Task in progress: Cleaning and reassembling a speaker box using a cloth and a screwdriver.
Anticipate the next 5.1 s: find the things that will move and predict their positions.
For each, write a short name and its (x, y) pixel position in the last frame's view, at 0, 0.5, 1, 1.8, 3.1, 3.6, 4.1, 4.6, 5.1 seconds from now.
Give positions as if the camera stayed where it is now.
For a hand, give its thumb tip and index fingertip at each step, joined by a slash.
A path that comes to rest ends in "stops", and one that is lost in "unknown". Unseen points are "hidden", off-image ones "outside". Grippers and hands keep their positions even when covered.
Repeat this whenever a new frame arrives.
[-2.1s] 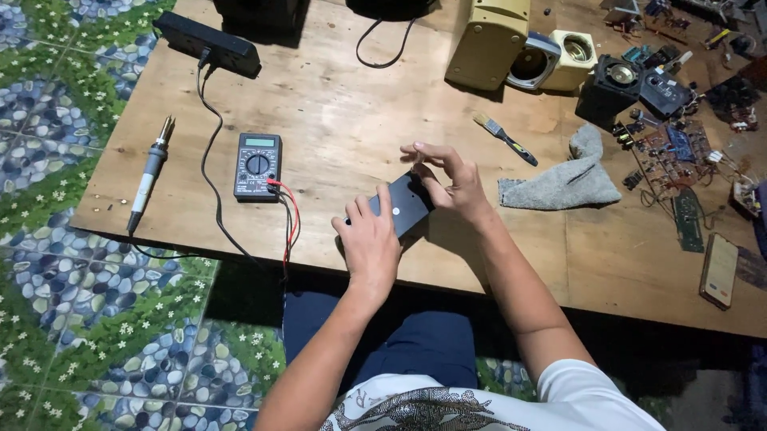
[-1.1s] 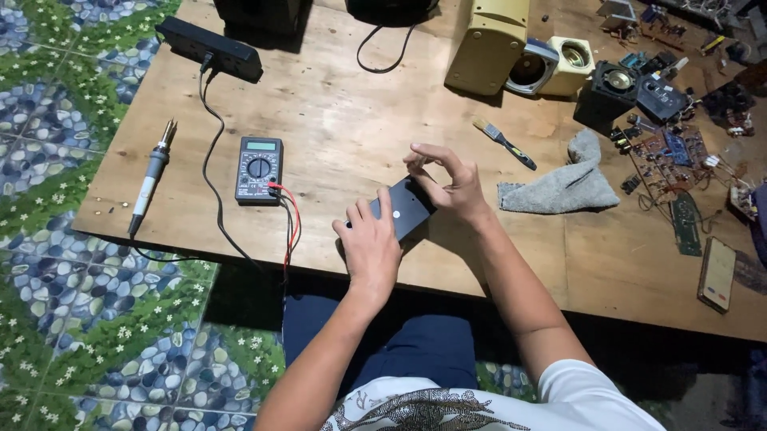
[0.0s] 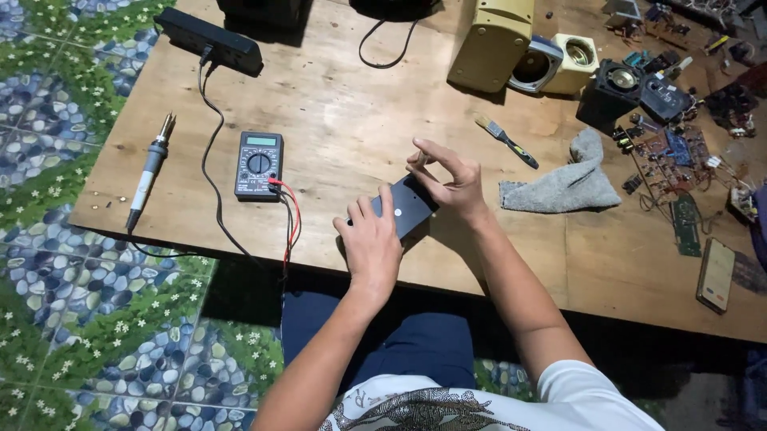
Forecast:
left hand: (380, 226)/(380, 190) (381, 227)/(380, 190) (387, 235)/(381, 190) (389, 242)/(380, 189) (403, 248)/(380, 191) stops

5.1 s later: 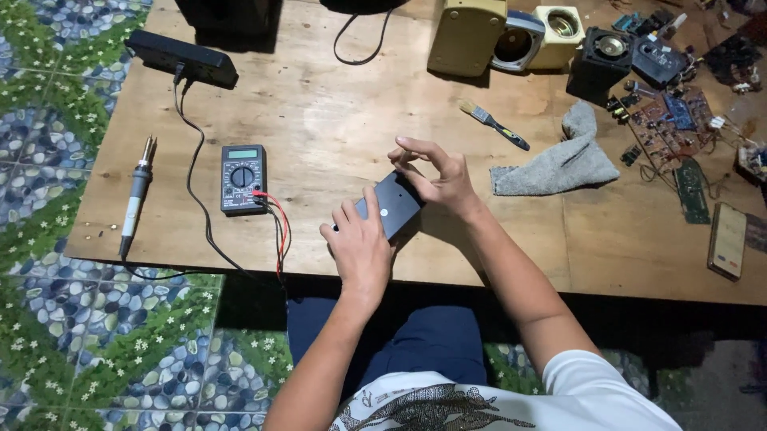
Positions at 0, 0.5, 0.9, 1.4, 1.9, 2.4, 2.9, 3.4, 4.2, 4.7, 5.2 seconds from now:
left hand: (393, 246)/(365, 192) (390, 242)/(364, 192) (392, 250)/(365, 192) (393, 245)/(364, 192) (388, 245)/(364, 192) (382, 233)/(363, 191) (391, 240)/(364, 193) (386, 236)/(364, 192) (393, 245)/(363, 191) stops

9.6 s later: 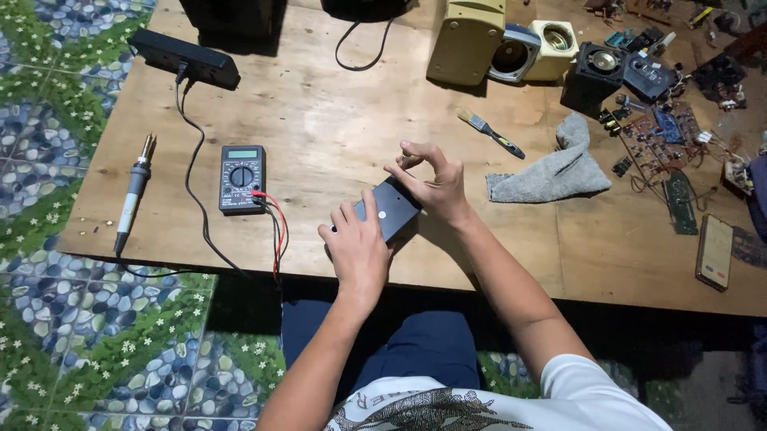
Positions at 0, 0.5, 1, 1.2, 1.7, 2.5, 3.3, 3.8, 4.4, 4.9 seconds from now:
small black speaker box: (382, 215) (389, 213) (424, 205) (435, 217) (468, 210) (349, 195) (324, 183) (313, 88) (318, 79) (318, 79)
clear-handled screwdriver: (404, 162) (465, 148) hidden hidden hidden hidden hidden hidden (526, 86) (531, 130)
left hand: (389, 246)/(363, 193) (396, 249)/(362, 193) (424, 233)/(375, 182) (447, 237)/(393, 186) (444, 241)/(387, 185) (402, 235)/(318, 184) (375, 227)/(311, 183) (372, 224)/(348, 196) (374, 223)/(358, 203) (380, 213)/(322, 189)
right hand: (390, 166)/(401, 146) (465, 157)/(461, 129) (420, 237)/(435, 178) (434, 242)/(436, 201) (460, 223)/(467, 188) (389, 161)/(395, 182) (351, 211)/(366, 169) (336, 96)/(353, 73) (517, 94)/(520, 81) (521, 177)/(555, 146)

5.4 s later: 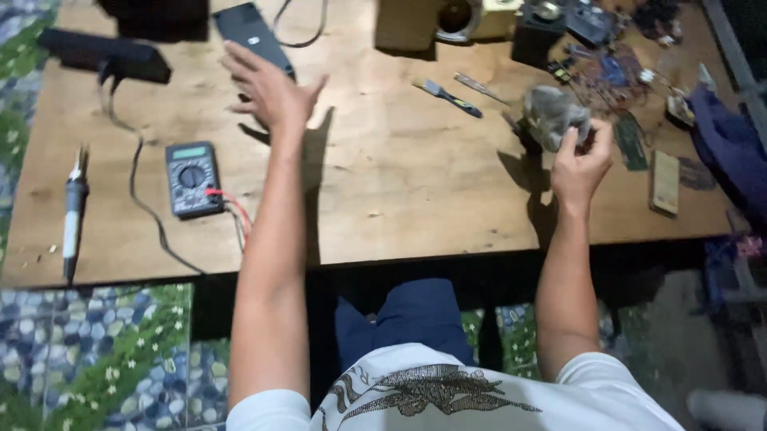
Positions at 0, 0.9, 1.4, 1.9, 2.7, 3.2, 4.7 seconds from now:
small black speaker box: (252, 42) (384, 136) (422, 177) (393, 185) (378, 220) (383, 211) (328, 284)
gray cloth: (554, 116) (444, 159) (414, 155) (390, 158) (382, 181) (377, 164) (348, 238)
left hand: (324, 82)/(225, 47) (330, 144)/(311, 132) (381, 190)/(361, 151) (358, 202)/(360, 187) (386, 215)/(374, 203) (390, 224)/(348, 174) (391, 248)/(317, 206)
right hand: (577, 132)/(580, 128) (460, 165)/(462, 155) (394, 181)/(394, 157) (375, 189)/(359, 163) (362, 246)/(357, 219) (391, 154)/(375, 141) (369, 228)/(336, 194)

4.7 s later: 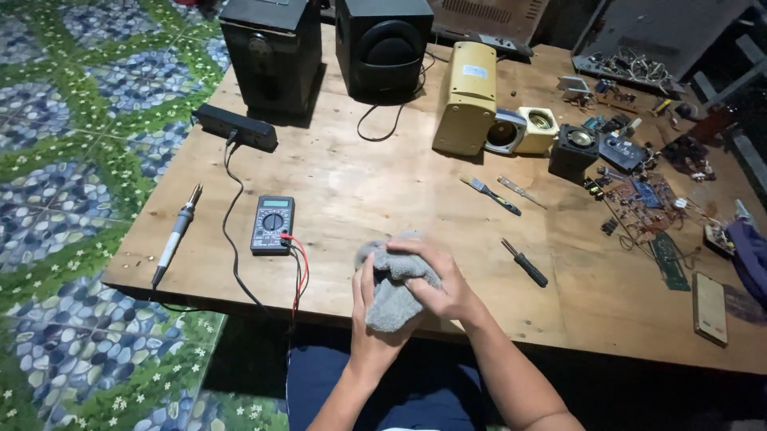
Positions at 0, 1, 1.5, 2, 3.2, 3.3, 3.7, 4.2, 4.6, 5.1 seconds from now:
small black speaker box: (391, 287) (400, 289) (410, 288) (394, 295) (395, 307) (394, 308) (383, 293) (376, 299) (378, 260) (402, 245)
gray cloth: (394, 281) (409, 265) (419, 252) (417, 260) (388, 278) (391, 275) (405, 258) (411, 273) (396, 288) (400, 265)
left hand: (425, 305)/(370, 256) (413, 303)/(388, 272) (432, 305)/(375, 265) (415, 320)/(365, 266) (412, 315)/(364, 285) (412, 315)/(363, 284) (418, 309)/(350, 271) (422, 310)/(376, 277) (405, 310)/(397, 306) (434, 310)/(392, 277)
right hand: (410, 281)/(388, 247) (400, 289)/(387, 262) (430, 254)/(434, 237) (411, 298)/(413, 273) (414, 263)/(395, 252) (421, 261)/(401, 253) (406, 270)/(389, 253) (421, 281)/(411, 260) (403, 288)/(402, 241) (398, 291)/(406, 244)

